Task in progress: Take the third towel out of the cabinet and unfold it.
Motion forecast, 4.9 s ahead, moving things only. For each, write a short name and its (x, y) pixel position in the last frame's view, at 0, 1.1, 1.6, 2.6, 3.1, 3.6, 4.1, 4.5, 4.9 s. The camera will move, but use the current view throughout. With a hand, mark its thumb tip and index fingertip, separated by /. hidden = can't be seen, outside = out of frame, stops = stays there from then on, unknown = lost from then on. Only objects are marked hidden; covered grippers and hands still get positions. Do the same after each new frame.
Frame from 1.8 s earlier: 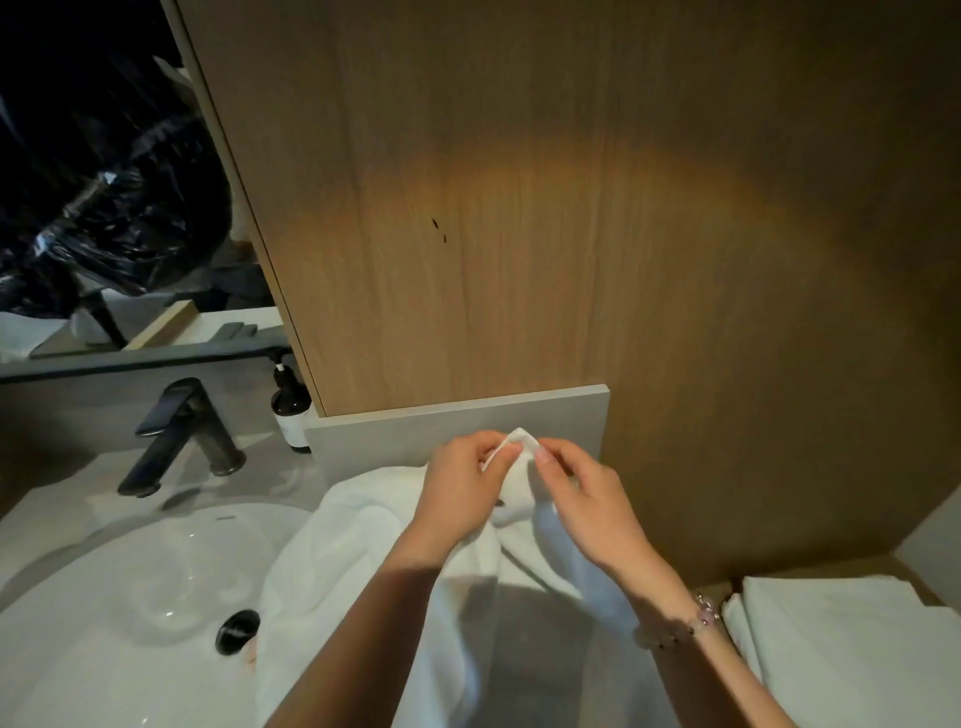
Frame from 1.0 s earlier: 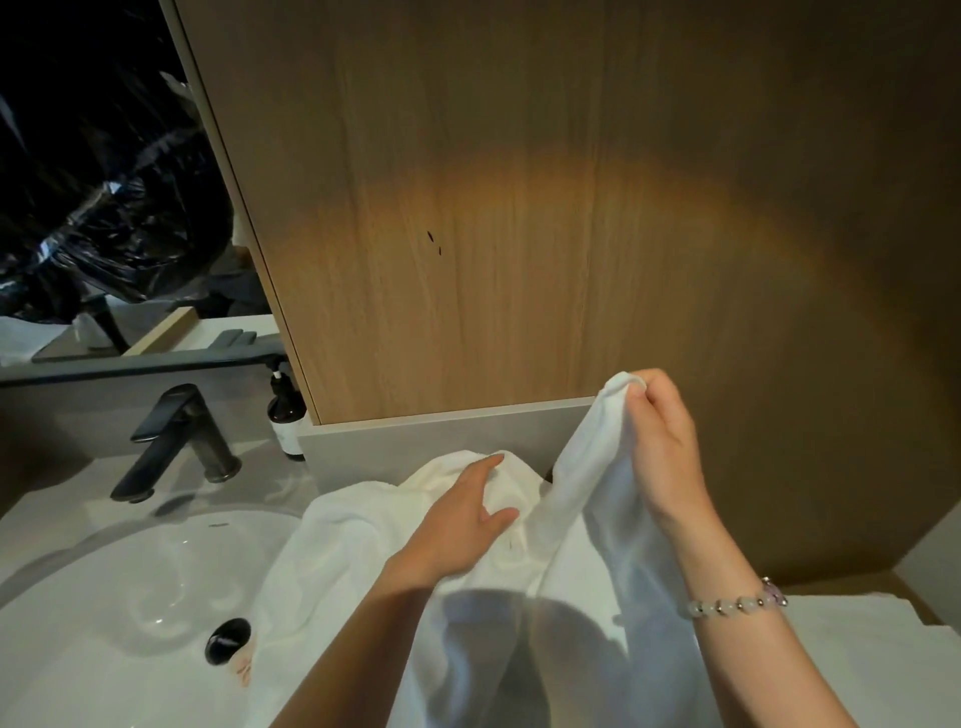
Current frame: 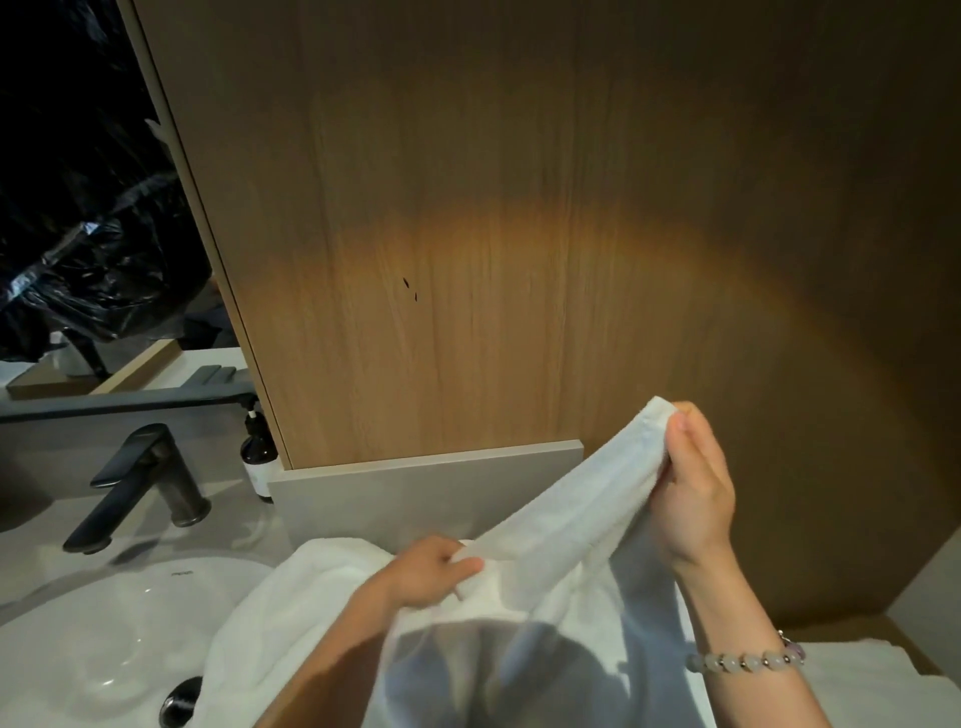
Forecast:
white towel: (518, 623) (407, 677) (443, 663) (463, 658) (473, 646) (452, 649) (441, 641) (458, 651) (452, 664)
left hand: (482, 557)/(470, 582) (444, 528)/(443, 561) (421, 609)/(405, 613) (422, 590)/(429, 585) (466, 623)/(452, 583) (422, 620)/(432, 592) (382, 556)/(373, 566) (410, 577)/(430, 578) (434, 570)/(418, 547)
right hand: (665, 405)/(650, 445) (461, 490)/(467, 506) (536, 453)/(538, 479) (450, 509)/(456, 532) (476, 499)/(477, 503) (483, 501)/(470, 502) (497, 492)/(503, 482) (445, 521)/(453, 520) (478, 523)/(465, 516)

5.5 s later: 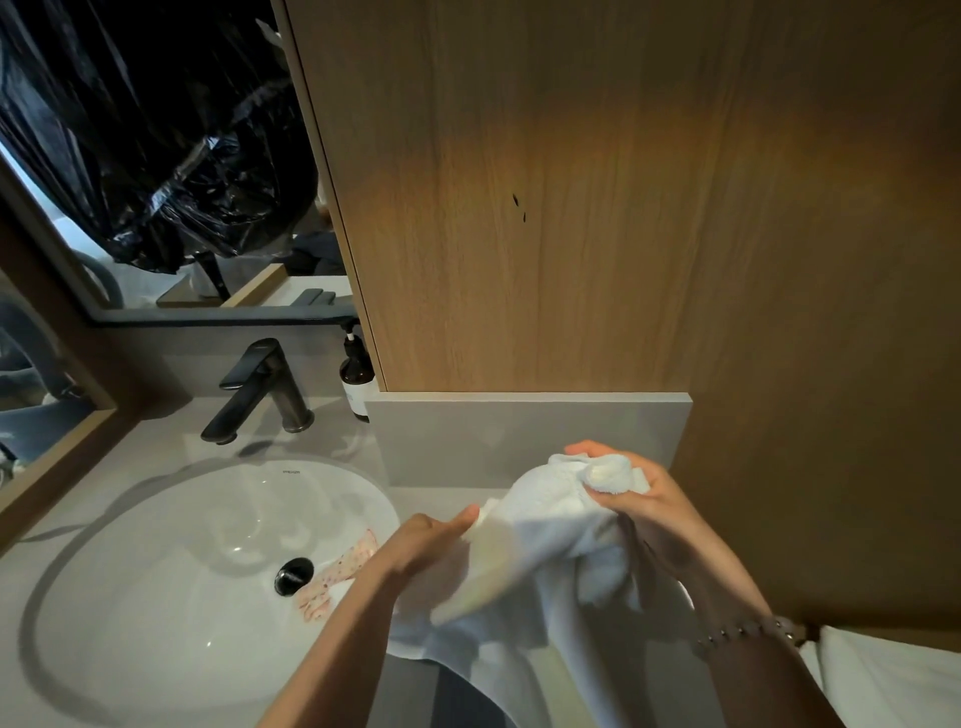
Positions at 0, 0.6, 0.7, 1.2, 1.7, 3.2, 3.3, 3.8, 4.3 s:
white towel: (533, 593) (510, 566) (508, 559) (508, 564) (518, 592) (554, 636) (552, 639) (545, 635) (536, 593)
left hand: (476, 504)/(460, 553) (399, 446)/(402, 435) (385, 430)/(392, 436) (346, 431)/(359, 444) (503, 454)/(508, 469) (560, 517)/(594, 465) (567, 519)/(596, 463) (578, 539)/(592, 482) (473, 505)/(503, 468)
right hand: (586, 490)/(563, 464) (579, 476)/(584, 436) (594, 465)/(612, 430) (634, 462)/(637, 472) (576, 448)/(575, 454) (583, 462)/(580, 441) (586, 461)/(582, 440) (596, 465)/(591, 430) (607, 488)/(603, 464)

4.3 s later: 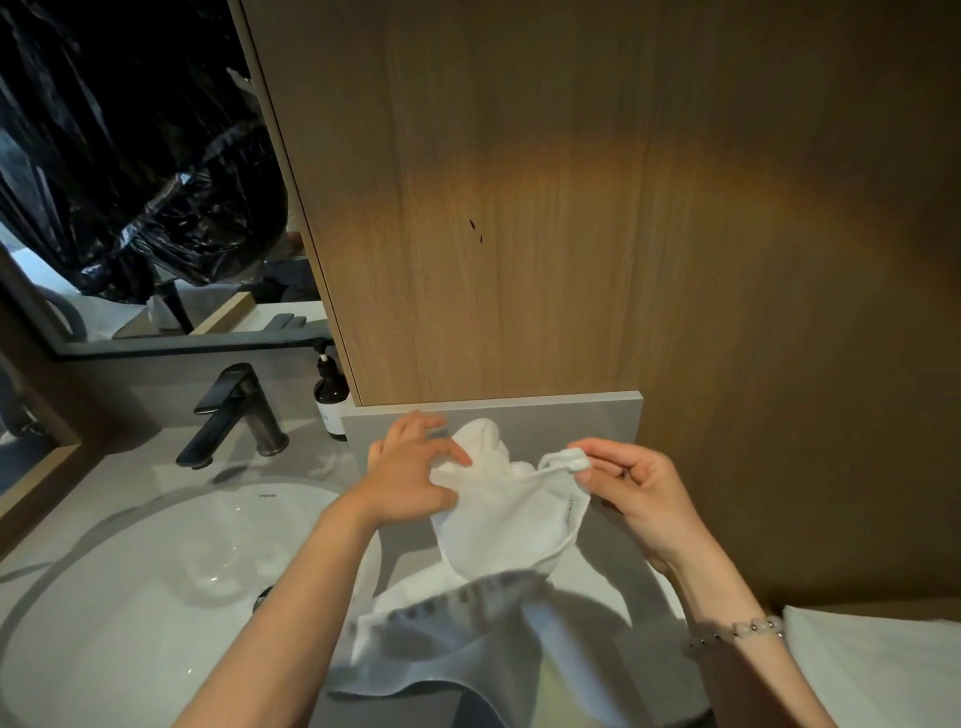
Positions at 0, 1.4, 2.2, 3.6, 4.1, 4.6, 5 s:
white towel: (510, 578) (484, 614) (488, 628) (552, 531) (665, 671) outside outside
left hand: (448, 503)/(475, 469) (305, 500)/(330, 473) (303, 567)/(349, 573) (307, 378)/(303, 377) (307, 471)/(301, 462) outside outside
right hand: (568, 476)/(562, 454) (612, 566)/(585, 537) (623, 562)/(599, 529) (739, 383)/(747, 346) (947, 481)/outside outside outside

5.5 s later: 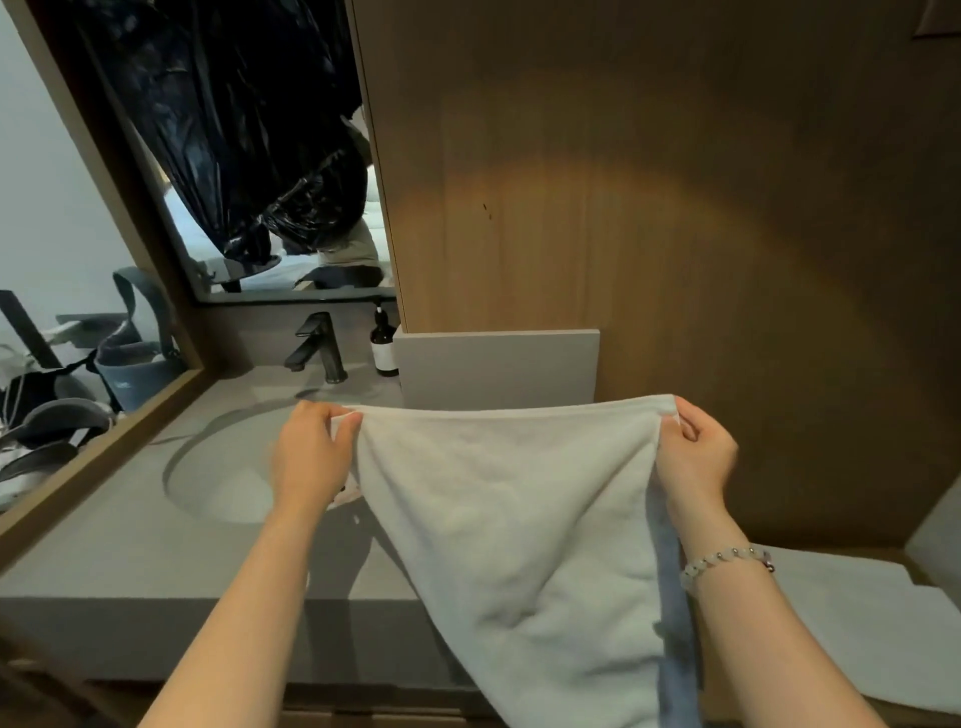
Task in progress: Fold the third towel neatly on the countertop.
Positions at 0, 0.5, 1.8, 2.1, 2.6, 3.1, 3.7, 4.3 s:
white towel: (541, 548) (498, 490) (509, 500) (511, 500) (509, 497) (514, 498) (509, 478) (504, 458)
left hand: (349, 407)/(348, 412) (392, 393)/(386, 398) (416, 505)/(428, 511) (480, 522)/(477, 539) (484, 496)/(488, 506) (467, 537)/(439, 488) (469, 505)/(437, 481) (485, 484)/(469, 461)
right hand: (665, 422)/(661, 396) (606, 408)/(611, 398) (542, 473)/(542, 468) (543, 478)/(540, 474) (547, 481)/(541, 473) (548, 484)/(544, 474) (537, 482)/(540, 470) (518, 482)/(509, 480)

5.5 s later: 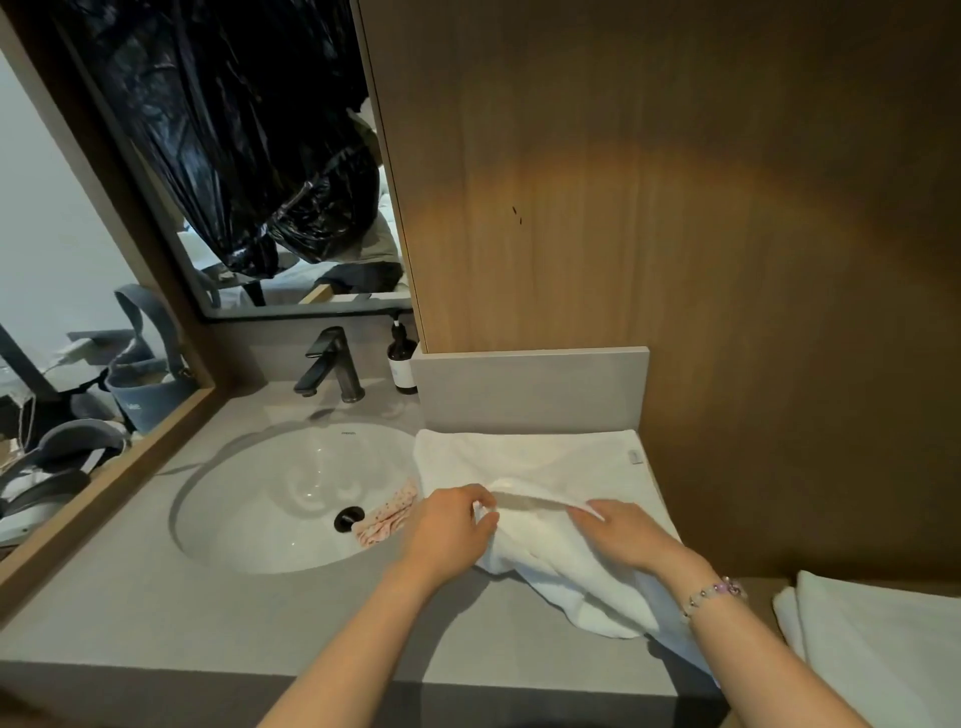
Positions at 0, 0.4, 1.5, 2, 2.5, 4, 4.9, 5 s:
white towel: (553, 518) (552, 522) (534, 547) (533, 555) (528, 548) (527, 555) stops
left hand: (490, 507)/(498, 503) (550, 562)/(485, 534) (390, 622)/(396, 611) (363, 657)/(360, 669) (366, 681)/(368, 670) (426, 605)/(411, 565) (465, 628)/(417, 570) (463, 625)/(415, 570)
right hand: (569, 501)/(565, 514) (572, 509)/(578, 540) (582, 540)/(585, 508) (583, 550)/(587, 510) (418, 561)/(412, 535) (482, 719)/(505, 686) outside/(551, 713) (572, 707)/(565, 676)

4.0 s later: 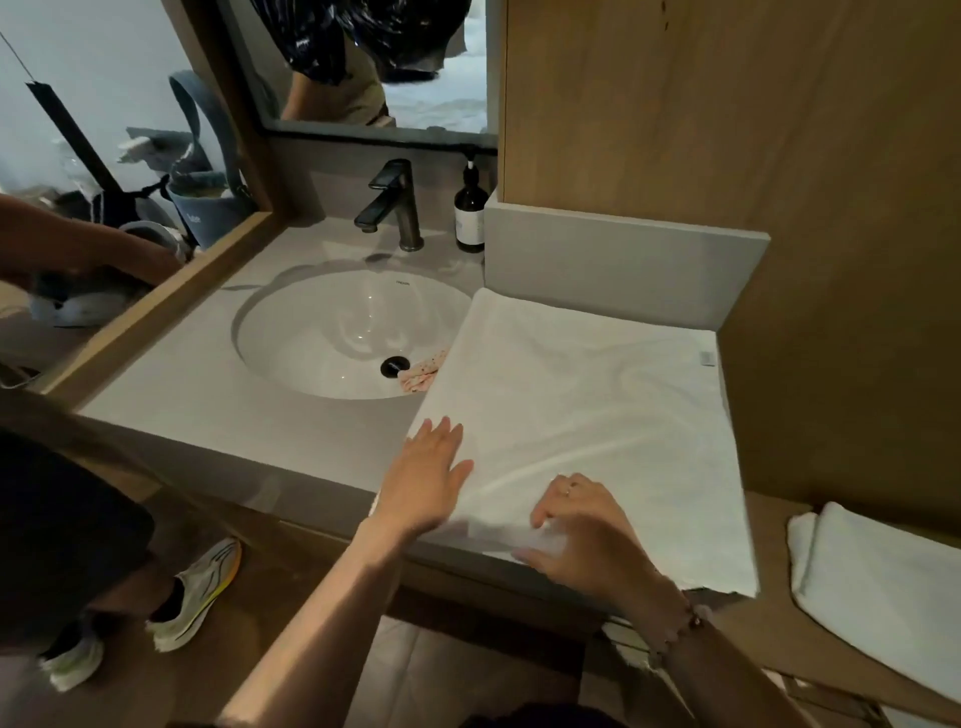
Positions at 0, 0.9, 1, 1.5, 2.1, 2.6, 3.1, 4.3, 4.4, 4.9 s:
white towel: (578, 428) (577, 431) (576, 432) (571, 431) (572, 432) (571, 433) (572, 432) (570, 417) (570, 413) (579, 403)
left hand: (470, 451)/(458, 414) (502, 478)/(463, 420) (502, 476)/(461, 420) (514, 456)/(474, 413) (516, 454)/(475, 411) (523, 443)/(491, 400) (548, 422)/(531, 388) (574, 361)/(566, 334) (568, 364)/(550, 336) (601, 342)/(583, 319)
right hand: (511, 553)/(535, 533) (592, 591)/(573, 563) (598, 563)/(594, 538) (738, 529)/(746, 542) (732, 535)/(750, 562) (721, 527)/(741, 535) (699, 452)/(721, 472) (590, 375)/(590, 379) (599, 369)/(607, 359) (617, 344)/(628, 327)

